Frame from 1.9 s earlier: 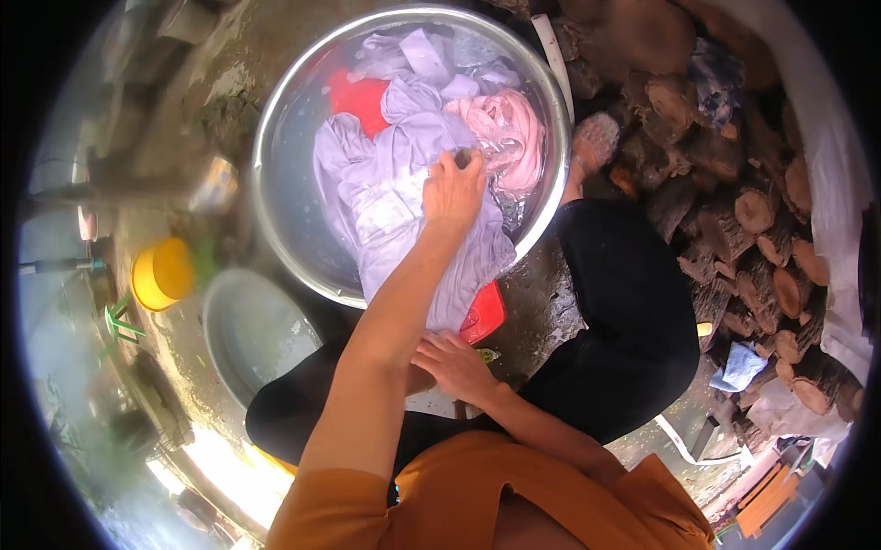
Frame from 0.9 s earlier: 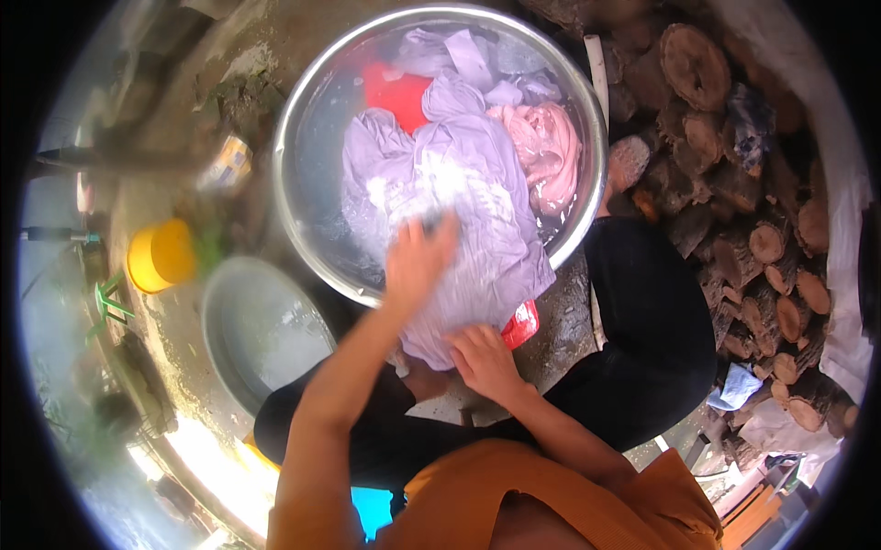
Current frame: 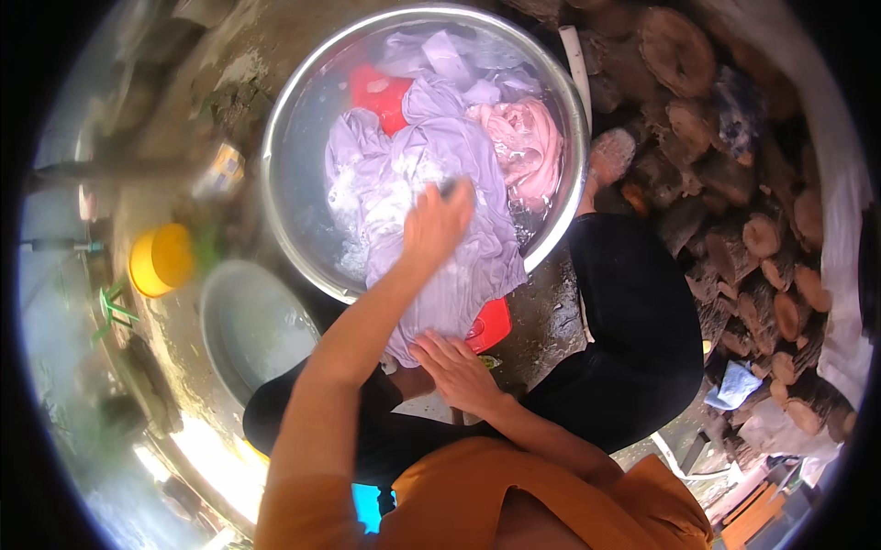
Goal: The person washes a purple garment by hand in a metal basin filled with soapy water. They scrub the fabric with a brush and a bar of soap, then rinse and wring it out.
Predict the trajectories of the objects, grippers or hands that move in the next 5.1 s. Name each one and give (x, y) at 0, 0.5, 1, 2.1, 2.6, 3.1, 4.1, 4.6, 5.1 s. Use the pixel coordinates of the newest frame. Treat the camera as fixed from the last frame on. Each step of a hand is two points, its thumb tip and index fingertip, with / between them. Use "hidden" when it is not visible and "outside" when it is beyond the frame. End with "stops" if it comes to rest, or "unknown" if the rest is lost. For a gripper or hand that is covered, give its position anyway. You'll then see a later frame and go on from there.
purple garment: (434, 206) (416, 216) (436, 238) (437, 241) (438, 223) (434, 224) (439, 209) (441, 219) (442, 220)
scrub brush with blue bristles: (449, 190) (454, 159) (455, 166) (447, 186) (389, 186) (371, 203) (474, 309) (425, 279) (384, 193)
left hand: (466, 209)/(463, 186) (470, 181)/(467, 159) (463, 175)/(453, 154) (463, 204)/(461, 182) (410, 203)/(398, 183) (394, 210)/(379, 190) (484, 303)/(488, 280) (442, 290)/(437, 264) (405, 213)/(396, 185)
right hand: (435, 373)/(421, 347) (427, 376)/(412, 353) (465, 337)/(449, 318) (480, 342)/(501, 341) (477, 336)/(499, 336) (478, 339)/(497, 337) (473, 339)/(492, 337) (479, 339)/(501, 337) (477, 335)/(494, 334)

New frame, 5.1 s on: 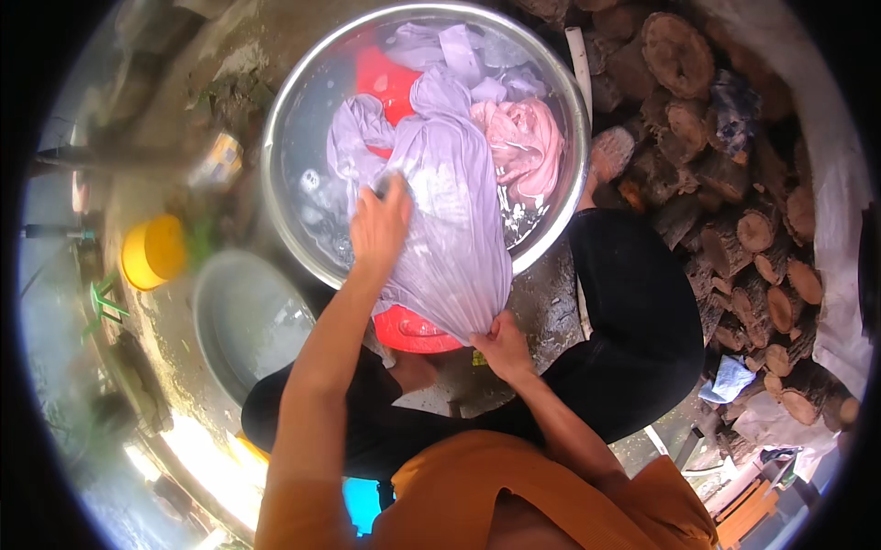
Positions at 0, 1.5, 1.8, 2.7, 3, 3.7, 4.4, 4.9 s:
purple garment: (443, 213) (431, 210) (430, 214) (436, 216) (431, 200) (441, 211) (433, 216) (426, 211)
scrub brush with blue bristles: (385, 186) (455, 291) (367, 167) (405, 169) (446, 203) (392, 181) (405, 176) (455, 188)
left hand: (406, 205)/(398, 177) (457, 232)/(454, 209) (400, 198)/(388, 173) (430, 195)/(418, 171) (457, 219)/(457, 194) (413, 192)/(397, 167) (427, 202)/(418, 179) (473, 221)/(475, 196)
right hand: (478, 329)/(495, 328) (458, 353)/(446, 329) (448, 355)/(435, 330) (446, 354)/(436, 328) (448, 357)/(435, 328) (514, 217)/(517, 208) (456, 340)/(447, 335) (456, 342)/(448, 338)

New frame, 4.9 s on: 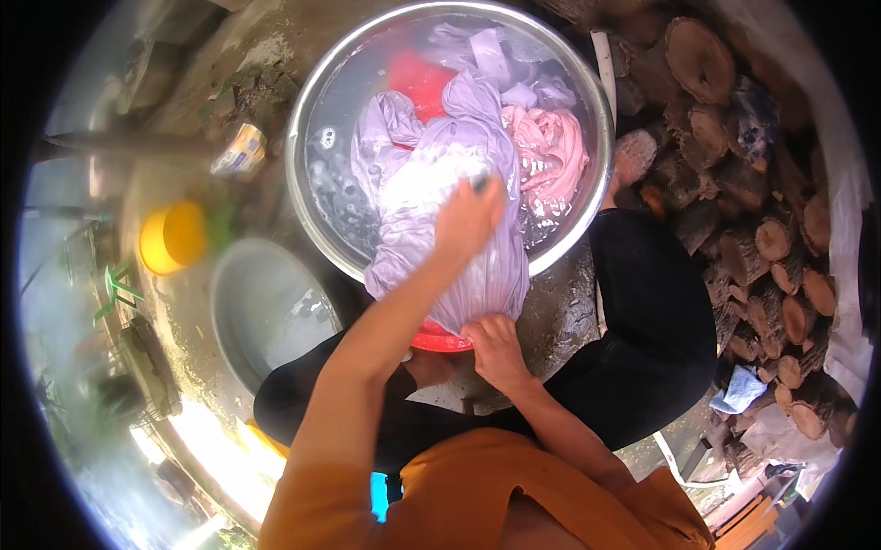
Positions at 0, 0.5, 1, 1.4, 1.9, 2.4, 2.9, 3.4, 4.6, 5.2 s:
purple garment: (449, 206) (449, 204) (452, 204) (465, 209) (455, 200) (441, 206) (444, 207) (449, 214) (467, 215) (460, 207)
scrub brush with blue bristles: (479, 184) (430, 249) (436, 294) (436, 174) (481, 265) (434, 231) (383, 185) (394, 162) (454, 193) (494, 253)
left hand: (496, 217)/(499, 193) (445, 263)/(440, 235) (444, 285)/(444, 255) (455, 191)/(445, 161) (489, 276)/(495, 252) (445, 247)/(444, 219) (404, 205)/(395, 184) (415, 181)/(404, 156) (474, 225)/(470, 199) (502, 256)/(511, 225)
right hand: (474, 339)/(466, 334) (470, 337)/(464, 334) (467, 339)/(460, 335) (542, 213)/(545, 204) (472, 345)/(460, 332) (464, 352)/(461, 353) (465, 332)/(460, 327) (491, 324)/(493, 322) (440, 361)/(442, 358) (433, 358)/(441, 359)

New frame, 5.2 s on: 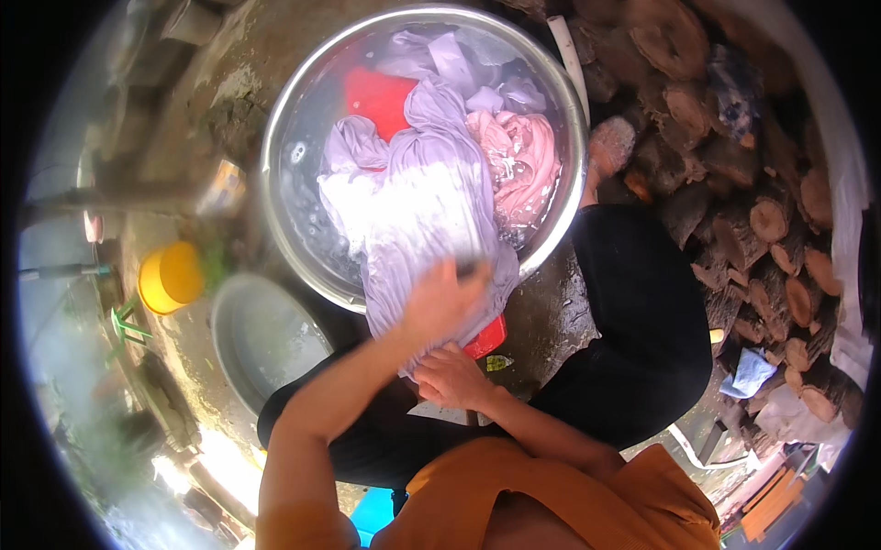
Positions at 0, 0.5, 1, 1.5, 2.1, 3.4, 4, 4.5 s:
purple garment: (431, 227) (421, 233) (429, 237) (425, 235) (435, 222) (415, 240) (433, 231) (435, 217)
scrub brush with blue bristles: (468, 269) (336, 227) (388, 175) (447, 216) (475, 288) (335, 235) (432, 208) (470, 245)
left hand: (477, 271)/(481, 238) (343, 210)/(326, 207) (408, 197)/(394, 176) (470, 247)/(464, 217) (484, 287)/(493, 262) (340, 222)/(329, 214) (458, 235)/(450, 205) (479, 252)/(479, 222)
right hand: (423, 380)/(431, 380) (428, 382)/(436, 382) (426, 380)/(433, 380) (423, 381)/(428, 379) (422, 375)/(419, 372) (448, 358)/(443, 346) (437, 374)/(439, 367) (435, 374)/(444, 378)

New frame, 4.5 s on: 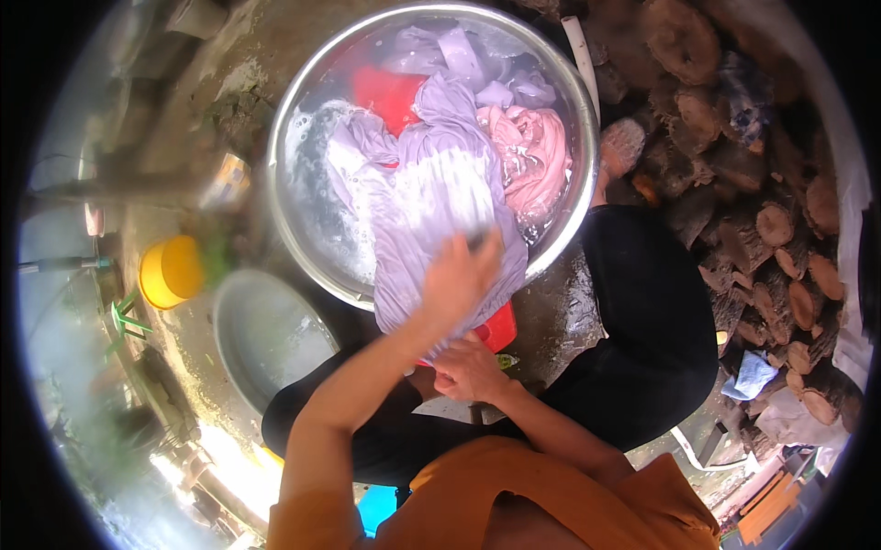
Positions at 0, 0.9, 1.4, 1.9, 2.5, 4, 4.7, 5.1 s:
purple garment: (443, 213) (444, 224) (444, 224) (436, 232) (396, 232) (446, 232) (443, 218) (453, 232)
scrub brush with blue bristles: (479, 242) (410, 259) (416, 289) (374, 317) (290, 277) (422, 176) (463, 283) (404, 222)
left hand: (488, 250)/(488, 219) (432, 268)/(417, 238) (435, 286)/(423, 257) (368, 289)/(387, 291) (310, 273)/(295, 238) (446, 201)/(439, 178) (476, 284)/(475, 253) (427, 245)/(412, 216)
right hand: (442, 372)/(451, 377) (446, 370)/(456, 375) (443, 370)/(453, 374) (502, 299)/(499, 284) (534, 180)/(512, 160) (450, 370)/(448, 367) (450, 370)/(446, 366) (471, 364)/(466, 360)

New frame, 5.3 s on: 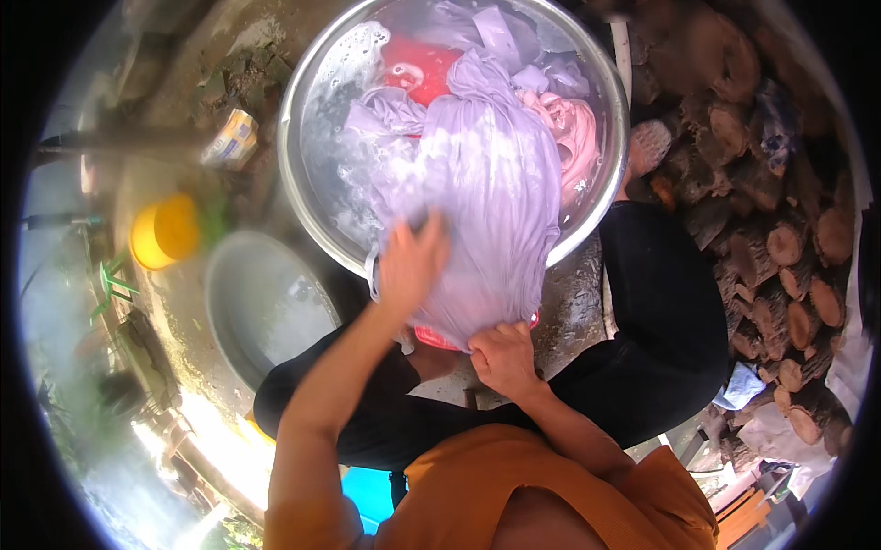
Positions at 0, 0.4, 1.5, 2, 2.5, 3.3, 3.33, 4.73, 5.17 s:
purple garment: (479, 206) (464, 201) (467, 193) (465, 191) (464, 195) (416, 164) (419, 161) (435, 205) (440, 191)
scrub brush with blue bristles: (423, 223) (473, 257) (497, 275) (471, 273) (385, 264) (325, 176) (326, 172) (420, 279) (316, 231)
left hand: (443, 238)/(436, 206) (475, 254)/(477, 225) (508, 268)/(514, 240) (481, 282)/(491, 251) (383, 231)/(401, 236) (305, 141)/(321, 152) (312, 132)/(322, 148) (434, 289)/(405, 272) (341, 261)/(312, 238)
right hand: (478, 348)/(476, 347) (469, 348)/(463, 341) (454, 359)/(447, 358) (451, 357)/(449, 358) (499, 304)/(490, 287) (475, 181)/(463, 160) (462, 194)/(450, 174) (530, 238)/(515, 227) (608, 188)/(583, 144)

